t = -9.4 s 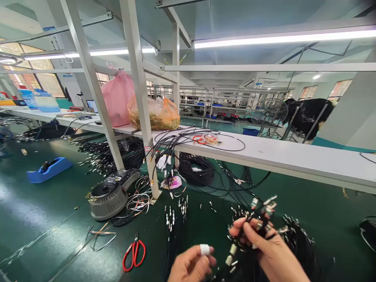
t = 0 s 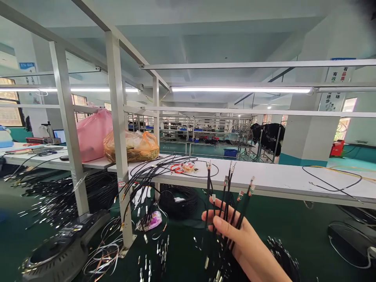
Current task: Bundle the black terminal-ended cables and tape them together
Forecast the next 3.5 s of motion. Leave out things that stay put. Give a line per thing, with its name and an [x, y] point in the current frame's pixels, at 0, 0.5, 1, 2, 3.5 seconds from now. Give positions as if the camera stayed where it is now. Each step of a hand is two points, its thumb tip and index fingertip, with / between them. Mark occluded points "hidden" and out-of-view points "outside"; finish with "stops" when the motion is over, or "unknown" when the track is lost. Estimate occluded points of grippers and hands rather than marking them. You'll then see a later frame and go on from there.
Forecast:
bundle of black terminal-ended cables: [224, 231] [216, 237] [213, 247] [201, 254] [192, 235]
right hand: [215, 216]/[211, 204] [204, 216]/[202, 206] [200, 221]/[199, 217] [188, 264]/[180, 227] [185, 238]/[187, 211]

